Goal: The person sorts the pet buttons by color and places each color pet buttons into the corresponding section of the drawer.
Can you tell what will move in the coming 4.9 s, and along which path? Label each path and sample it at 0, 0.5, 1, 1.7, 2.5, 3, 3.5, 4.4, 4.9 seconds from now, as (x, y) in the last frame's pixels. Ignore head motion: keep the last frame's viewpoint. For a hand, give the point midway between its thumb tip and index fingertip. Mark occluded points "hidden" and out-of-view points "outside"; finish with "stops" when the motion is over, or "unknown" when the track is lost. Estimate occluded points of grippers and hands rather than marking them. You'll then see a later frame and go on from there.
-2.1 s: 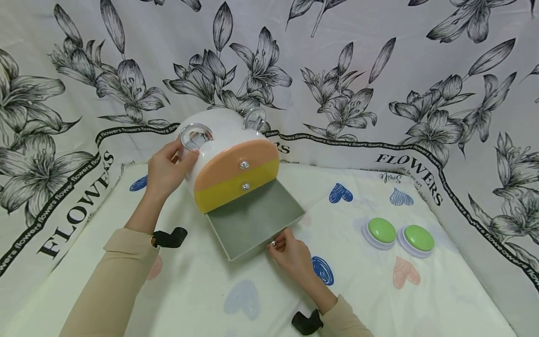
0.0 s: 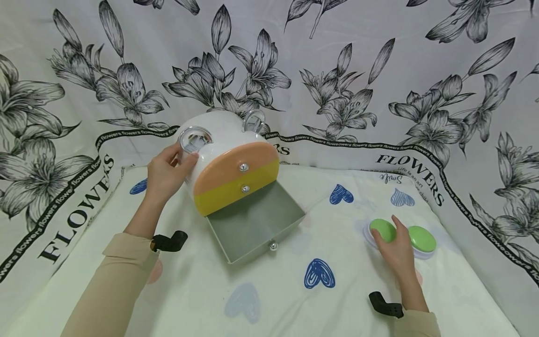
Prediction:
green pet button with white base: (381, 232) (381, 232) (382, 232) (374, 223) (340, 202) (308, 197) (279, 207) (251, 217) (245, 219)
right hand: (380, 223) (383, 231) (382, 233) (374, 221) (339, 201) (304, 195) (275, 205) (246, 216) (241, 217)

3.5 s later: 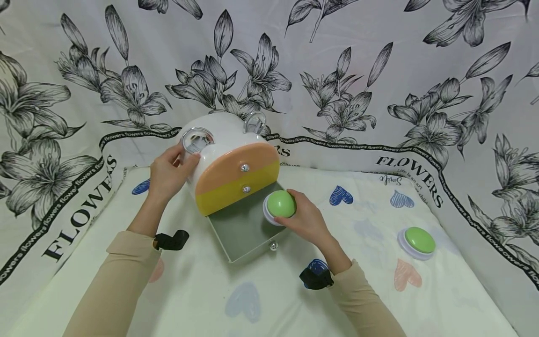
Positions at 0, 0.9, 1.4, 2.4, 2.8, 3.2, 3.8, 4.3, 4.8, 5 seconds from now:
green pet button with white base: (280, 207) (252, 217) stops
right hand: (276, 205) (247, 216) (242, 217) (241, 212) (249, 208) (270, 202) (326, 200) (365, 208) (410, 222) (418, 227)

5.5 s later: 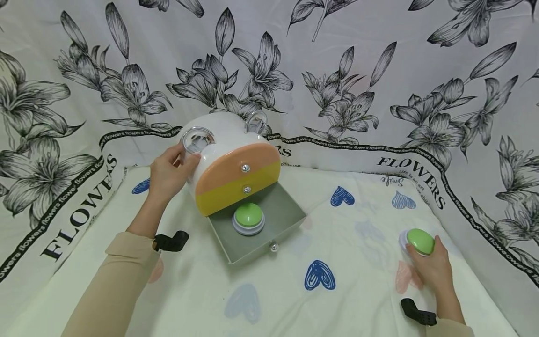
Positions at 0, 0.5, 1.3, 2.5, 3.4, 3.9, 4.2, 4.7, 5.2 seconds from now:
green pet button with white base: (419, 242) (419, 243) (399, 223) (313, 200) (278, 210) (275, 216) (274, 216) (270, 216) (268, 223)
right hand: (423, 243) (423, 244) (401, 222) (311, 199) (273, 209) (269, 215) (268, 216) (265, 216) (264, 221)

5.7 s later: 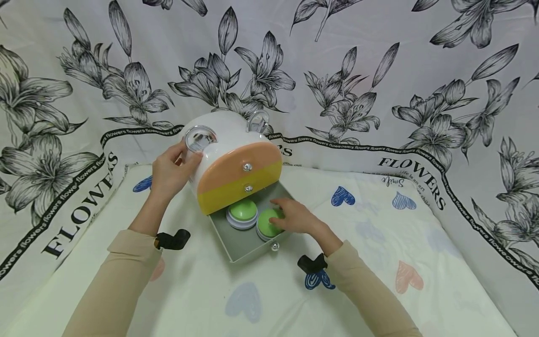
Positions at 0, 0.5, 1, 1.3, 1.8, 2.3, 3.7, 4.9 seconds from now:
gray-green drawer with silver knob: (259, 222) (259, 222) (259, 222) (259, 222) (259, 222) (258, 221) (250, 209) (245, 205)
right hand: (264, 211) (275, 209) (281, 231) (278, 243) (272, 249) (269, 248) (255, 224) (243, 209)

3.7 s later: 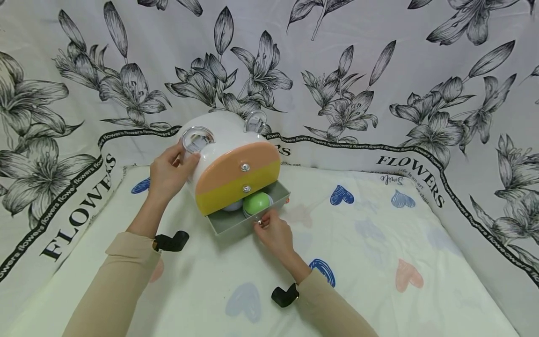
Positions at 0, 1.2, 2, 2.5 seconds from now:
right hand: (254, 224) (242, 209) stops

